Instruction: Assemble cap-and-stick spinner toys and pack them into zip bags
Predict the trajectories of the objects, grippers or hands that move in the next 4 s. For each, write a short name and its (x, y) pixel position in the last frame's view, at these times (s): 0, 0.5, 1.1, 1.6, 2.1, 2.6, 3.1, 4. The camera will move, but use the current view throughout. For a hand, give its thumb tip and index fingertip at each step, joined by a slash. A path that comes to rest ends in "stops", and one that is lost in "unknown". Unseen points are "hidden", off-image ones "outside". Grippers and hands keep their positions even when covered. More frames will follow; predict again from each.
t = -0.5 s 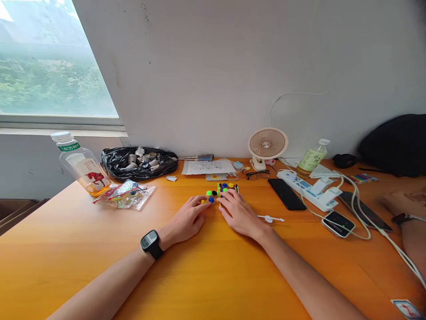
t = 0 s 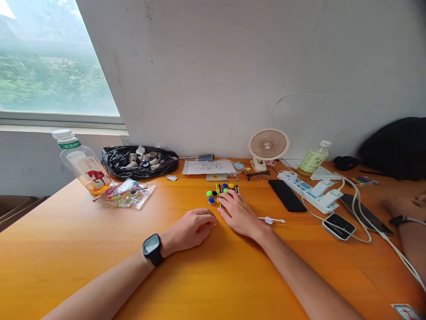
yellow stick: (218, 191) (218, 191) (218, 194) (218, 196) (220, 211) (219, 204) (214, 214) (217, 222)
left hand: (211, 224)/(220, 226) (213, 224)/(219, 222) (213, 225)/(219, 224) (213, 225)/(218, 224) (213, 225)/(218, 224) (214, 222)/(216, 209) (209, 216)/(215, 216) (212, 226)/(217, 228)
right hand: (220, 208)/(215, 201) (220, 208)/(214, 201) (219, 209)/(215, 201) (222, 205)/(217, 199) (222, 206)/(219, 208) (224, 204)/(222, 208) (218, 216)/(217, 217) (223, 223)/(221, 228)

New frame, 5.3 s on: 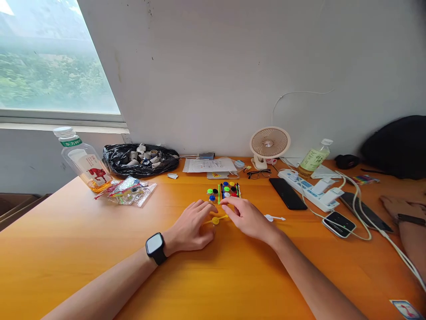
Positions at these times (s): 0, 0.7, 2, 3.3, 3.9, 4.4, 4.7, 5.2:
green stick: (219, 193) (219, 193) (221, 181) (211, 182) (214, 178) (217, 174) (220, 190) (212, 212)
left hand: (209, 230)/(217, 217) (196, 198)/(200, 196) (198, 202)/(200, 200) (198, 203)/(201, 201) (198, 202)/(201, 198) stops
right hand: (223, 206)/(219, 207) (231, 196)/(230, 201) (223, 176)/(223, 179) (213, 191)/(216, 191) (211, 198)/(212, 197) (218, 175)/(215, 179) (217, 188)/(216, 193) (212, 213)/(212, 216)

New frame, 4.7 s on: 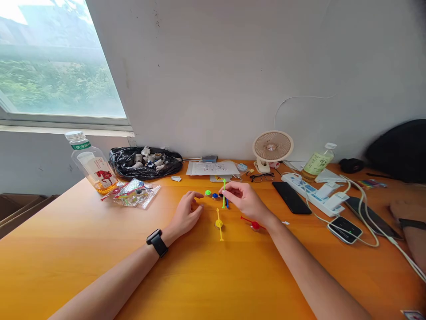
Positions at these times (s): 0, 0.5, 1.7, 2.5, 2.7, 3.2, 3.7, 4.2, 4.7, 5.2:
yellow cap: (219, 223) (219, 224) (256, 214) stops
yellow stick: (219, 224) (221, 226) (257, 214) (260, 214) stops
green cap: (208, 193) (208, 193) (208, 193) (216, 219) (218, 228) stops
green stick: (224, 193) (216, 215) (255, 209) (221, 208) (219, 210) (212, 225) (218, 226) (221, 226) (216, 226) (216, 227)
left hand: (201, 205)/(204, 200) (202, 205)/(204, 200) (204, 210)/(208, 196) (204, 215)/(211, 216) (218, 231)/(218, 221) (217, 230)/(218, 216) (217, 231)/(220, 230) (216, 233)/(221, 233) (215, 234)/(220, 226) (200, 203)/(202, 203)
right hand: (221, 192)/(220, 196) (216, 216)/(216, 219) (251, 208)/(254, 210) (226, 209)/(224, 210) (224, 211)/(223, 210) (219, 223)/(224, 219) (218, 223)/(221, 219) (219, 223)/(219, 222) (225, 211)/(225, 211) (233, 203)/(234, 210)

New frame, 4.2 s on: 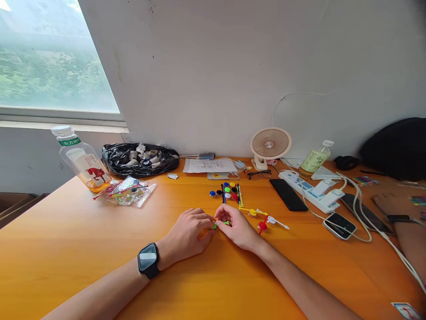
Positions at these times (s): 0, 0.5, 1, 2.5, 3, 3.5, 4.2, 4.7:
blue cap: (212, 194) (212, 194) (212, 194) (212, 194) (191, 206) stops
blue stick: (223, 194) (223, 194) (223, 194) hidden (224, 197) (223, 200) (215, 201) (217, 196)
black stick: (222, 192) (222, 192) (222, 192) (222, 192) (222, 192) (222, 197) (212, 193) (214, 193)
left hand: (213, 232)/(218, 231) (212, 232)/(217, 224) (197, 202)/(199, 201) (198, 202)/(198, 200) (199, 203)/(203, 195) (191, 205)/(200, 199) (195, 203)/(200, 201) (195, 204)/(200, 202)
right hand: (216, 221)/(216, 220) (223, 209)/(222, 209) (230, 201)/(231, 208) (215, 193)/(211, 197) (225, 186)/(221, 189) (224, 195)/(223, 195) (219, 195)/(217, 197) (221, 192)/(223, 194)

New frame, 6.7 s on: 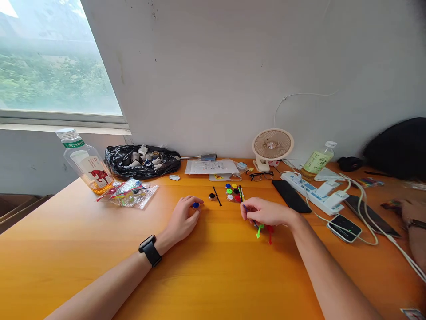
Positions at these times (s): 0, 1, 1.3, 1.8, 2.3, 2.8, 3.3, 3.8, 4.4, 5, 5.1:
green stick: (260, 229) (266, 216) stops
blue cap: (196, 205) (217, 222) (217, 222) (217, 223) (216, 224) (216, 225) (215, 224) (220, 232) stops
blue stick: (246, 210) (225, 214) (216, 212) (211, 221) (216, 222) (217, 224) (218, 223) (220, 232) stops
left hand: (198, 208)/(204, 206) (209, 222)/(213, 204) (212, 217)/(215, 210) (208, 222)/(217, 223) (212, 227)/(220, 226) (213, 228)/(221, 232) (213, 228)/(220, 217) (203, 209)/(207, 202) (203, 208)/(204, 204) stops
right hand: (246, 219)/(245, 222) (217, 219)/(220, 220) (220, 212)/(213, 219) (220, 221)/(221, 221) (220, 224)/(220, 224) (220, 223)/(218, 225) (224, 208)/(225, 209) (232, 197)/(232, 205) (232, 200)/(232, 206) (223, 197)/(222, 200) (222, 196)/(220, 198)

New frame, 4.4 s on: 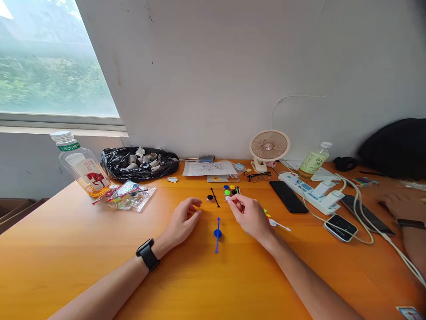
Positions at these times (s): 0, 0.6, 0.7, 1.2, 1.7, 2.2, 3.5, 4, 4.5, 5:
blue cap: (218, 233) (218, 233) (218, 233) (218, 233) (218, 233) (218, 233) (227, 225) (233, 223) (255, 218) (259, 220)
blue stick: (218, 235) (218, 235) (218, 235) (218, 235) (218, 235) (218, 235) (229, 229) (231, 223) (253, 221) (261, 225)
black cap: (210, 197) (210, 197) (210, 197) (204, 198) (193, 207) (192, 211) (194, 209) (194, 210) (200, 212) (212, 225)
black stick: (215, 197) (215, 197) (215, 197) (211, 202) (214, 194) (228, 200) (229, 211) (238, 207) (256, 201) hidden
left hand: (201, 210)/(202, 206) (201, 208)/(202, 207) (201, 208)/(202, 206) (198, 206)/(199, 201) (195, 208)/(198, 207) (195, 212)/(198, 210) (197, 212)/(200, 212) (197, 212)/(200, 213) (201, 215)/(205, 212) (211, 231)/(215, 217)
right hand: (229, 201)/(230, 207) (221, 199)/(220, 202) (220, 198)/(218, 200) (212, 198)/(211, 201) (214, 194)/(216, 194) (229, 198)/(231, 197) (227, 218)/(226, 218) (237, 214)/(234, 211) (253, 206)/(253, 209) unknown

